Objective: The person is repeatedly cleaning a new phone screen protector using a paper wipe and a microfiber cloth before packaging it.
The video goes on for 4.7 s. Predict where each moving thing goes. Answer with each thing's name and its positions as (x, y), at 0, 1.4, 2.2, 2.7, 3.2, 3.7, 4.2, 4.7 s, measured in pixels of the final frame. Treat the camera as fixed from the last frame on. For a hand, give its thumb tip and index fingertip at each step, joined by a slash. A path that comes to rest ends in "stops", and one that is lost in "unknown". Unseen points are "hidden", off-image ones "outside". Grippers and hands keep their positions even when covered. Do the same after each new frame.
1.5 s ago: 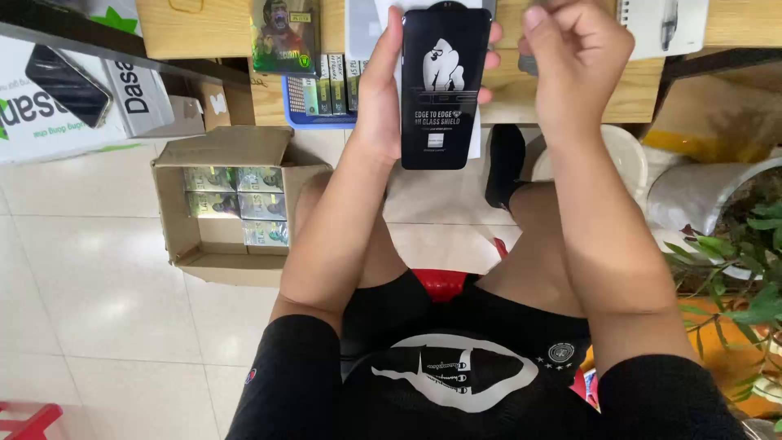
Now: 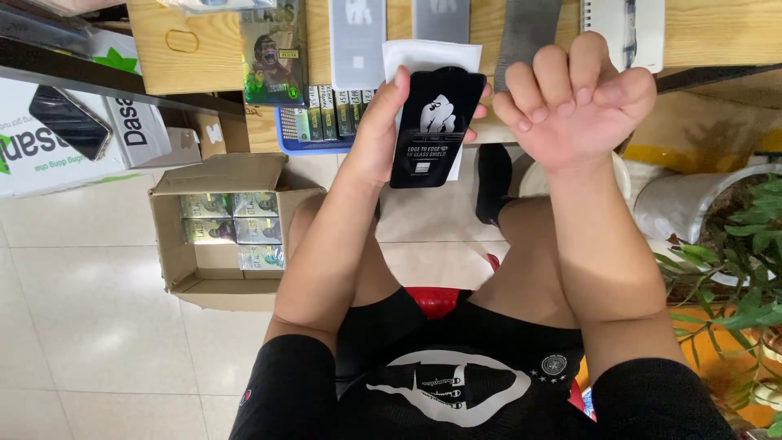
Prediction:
black glass screen protector with gorilla print: (435, 128) (513, 98) (511, 75) (603, 48) (566, 61) (477, 91) (451, 117) (427, 51)
white translucent paper sleeve: (430, 61) (444, 158) (469, 154) (443, 127) (471, 164) (464, 129) (451, 117) (427, 51)
left hand: (400, 70)/(470, 78) (449, 84)/(472, 102) (436, 77)/(451, 92) (458, 102)/(458, 109) (490, 132)/(479, 145) (456, 86)/(465, 98) (440, 74)/(452, 79) (386, 59)/(358, 33)
right hand: (601, 95)/(585, 101) outside/(556, 0) (612, 28)/outside (732, 1)/outside (657, 8)/(548, 19) (542, 43)/(486, 19) (481, 69)/(459, 57) (460, 77)/(481, 80)

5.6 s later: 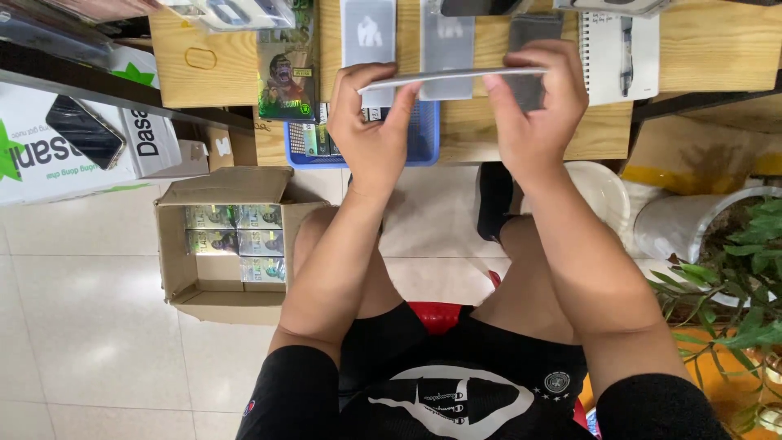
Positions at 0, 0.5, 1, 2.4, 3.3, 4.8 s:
black glass screen protector with gorilla print: (450, 76) (451, 64) (442, 71) (446, 64) (399, 66) (443, 41)
white translucent paper sleeve: (450, 76) (451, 64) (442, 71) (446, 64) (399, 66) (443, 41)
left hand: (415, 79)/(389, 75) (399, 72)/(386, 77) (383, 65)/(369, 45) (396, 70)/(379, 83) (389, 70)/(392, 54) (447, 83)/(429, 49)
right hand: (489, 70)/(513, 62) (493, 66)/(521, 83) (464, 100)/(478, 53) (497, 64)/(510, 75) (422, 130)/(428, 95) (457, 77)/(466, 49)

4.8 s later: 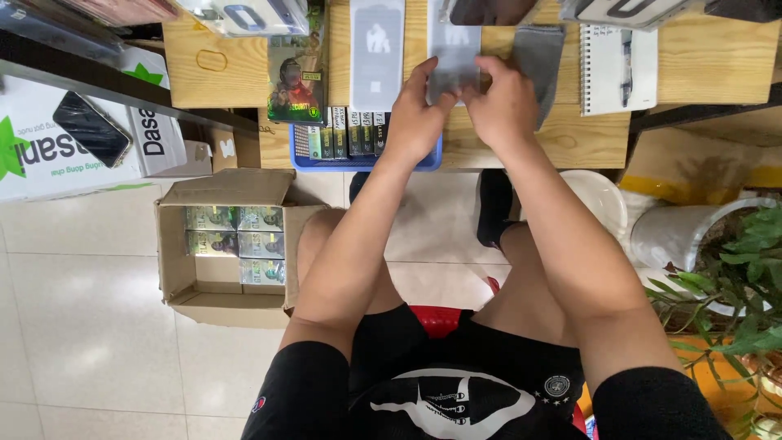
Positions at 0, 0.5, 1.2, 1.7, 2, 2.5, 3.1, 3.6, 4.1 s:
black glass screen protector with gorilla print: (376, 54) (378, 49) (389, 51) (397, 85) (409, 118) (447, 99) (493, 111) (529, 142) (603, 111)
white translucent paper sleeve: (376, 54) (378, 49) (389, 51) (397, 85) (409, 118) (446, 114) (487, 131) (527, 159) (533, 181)
left hand: (453, 91)/(435, 58) (396, 93)/(358, 53) (377, 84)/(360, 61) (384, 81)/(386, 70) (362, 79)/(442, 69) (375, 76)/(466, 102) (391, 85)/(472, 99) (466, 118)/(511, 145) (484, 179)/(526, 169)
right hand: (462, 86)/(471, 59) (479, 79)/(483, 70) (454, 101)/(459, 90) (421, 140)/(421, 146) (414, 171)/(412, 174) (424, 166)/(424, 151) (476, 131)/(461, 113) (518, 96)/(515, 98) (610, 47)/(532, 43)

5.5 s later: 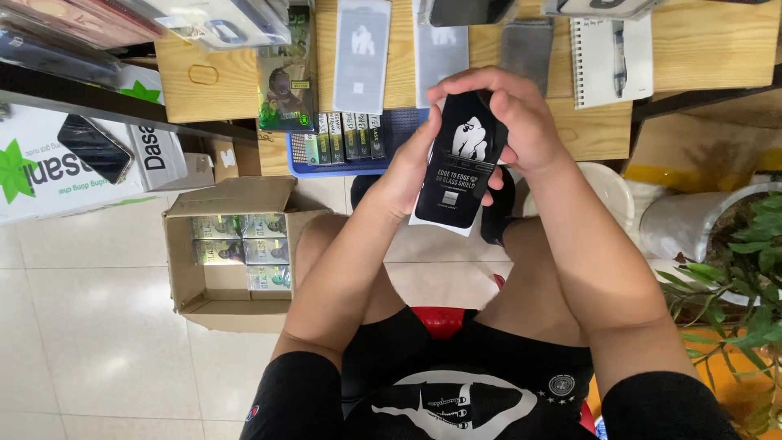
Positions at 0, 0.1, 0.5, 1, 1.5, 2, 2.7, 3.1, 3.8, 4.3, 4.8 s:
black glass screen protector with gorilla print: (462, 159) (462, 157) (440, 138) (422, 131) (379, 110) (402, 119) (396, 113) (409, 123) (438, 146) (429, 136) (419, 131)
white translucent paper sleeve: (440, 226) (439, 224) (428, 206) (415, 202) (380, 190) (391, 197) (392, 200) (392, 202) (430, 210) (454, 203) (455, 154)
left hand: (435, 109)/(503, 133) (432, 107)/(501, 132) (401, 96)/(475, 98) (381, 86)/(452, 93) (326, 70)/(413, 70) (353, 76)/(426, 78) (351, 70)/(404, 30) (360, 75)/(428, 43) (419, 100)/(459, 91) (389, 86)/(454, 77) (383, 76)/(433, 51)
right hand: (497, 94)/(451, 89) (507, 91)/(452, 84) (495, 143)/(478, 61) (438, 181)/(411, 113) (395, 226)/(367, 174) (417, 205)/(385, 146) (403, 243)/(364, 188) (409, 208)/(373, 150) (441, 174)/(420, 90) (468, 134)/(459, 49) (470, 157)/(445, 75)

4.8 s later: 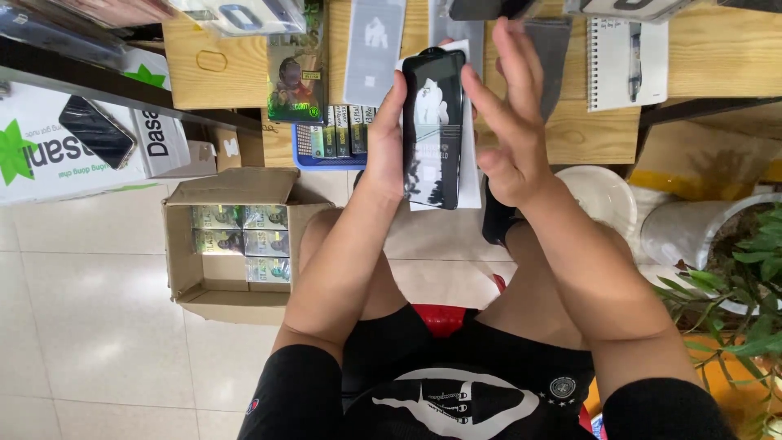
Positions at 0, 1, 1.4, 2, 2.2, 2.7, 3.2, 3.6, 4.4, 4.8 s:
black glass screen protector with gorilla print: (433, 128) (386, 98) (386, 97) (389, 97) (394, 99) (399, 101) (418, 117) (437, 127) (452, 140) (456, 132)
white translucent paper sleeve: (468, 153) (422, 141) (425, 147) (427, 149) (429, 151) (436, 161) (408, 148) (424, 151) (443, 124) (448, 117)
left hand: (399, 71)/(450, 47) (347, 60)/(397, 36) (335, 62)/(358, 15) (329, 62)/(366, 31) (330, 63)/(368, 33) (338, 58)/(370, 28) (387, 70)/(416, 37) (416, 85)/(448, 54) (473, 122)/(469, 57) (474, 128)/(452, 49)
right hand: (486, 156)/(463, 72) (457, 215)/(421, 154) (463, 211)/(433, 148) (448, 197)/(430, 140) (430, 205)/(411, 151) (422, 220)/(397, 166) (442, 209)/(408, 157) (464, 182)/(423, 133) (502, 136)/(464, 78) (500, 101)/(466, 56)

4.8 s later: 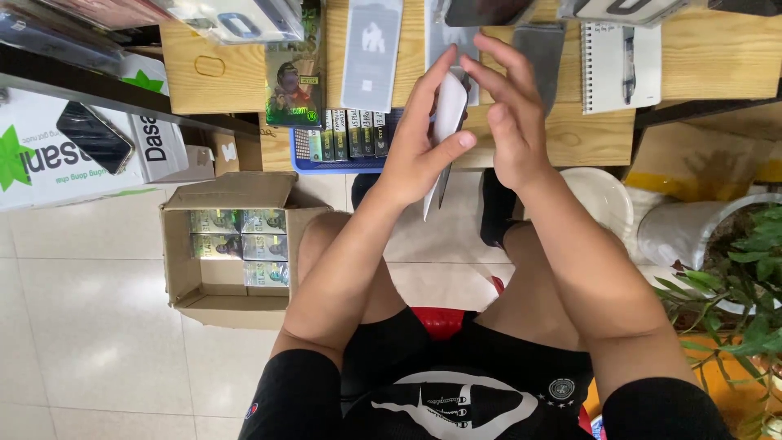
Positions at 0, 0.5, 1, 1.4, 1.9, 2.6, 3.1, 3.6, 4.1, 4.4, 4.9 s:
black glass screen protector with gorilla print: (455, 137) (475, 131) (519, 126) (498, 135) (442, 133) (456, 165) (459, 163) (480, 155) (480, 158) (479, 159) (453, 158)
white translucent paper sleeve: (446, 122) (453, 124) (453, 162) (454, 196) (445, 209) (444, 219) (433, 166) (461, 161) (461, 163) (460, 163) (430, 175)
left hand: (472, 132)/(449, 55) (483, 136)/(454, 55) (446, 116)/(464, 93) (451, 109)/(498, 112) (406, 96)/(476, 92) (431, 142)/(478, 139) (435, 155)/(488, 117) (454, 184)/(495, 115) (456, 190)/(494, 119) (455, 189)/(493, 118) (434, 116)/(475, 82)
right hand: (497, 107)/(464, 62) (495, 99)/(491, 42) (587, 56)/(531, 36) (558, 67)/(507, 57) (490, 155)/(464, 93) (470, 197)/(456, 112) (478, 201)/(471, 119) (500, 173)/(504, 133) (503, 167)/(506, 143) (504, 164)/(506, 143) (454, 157)/(447, 83)

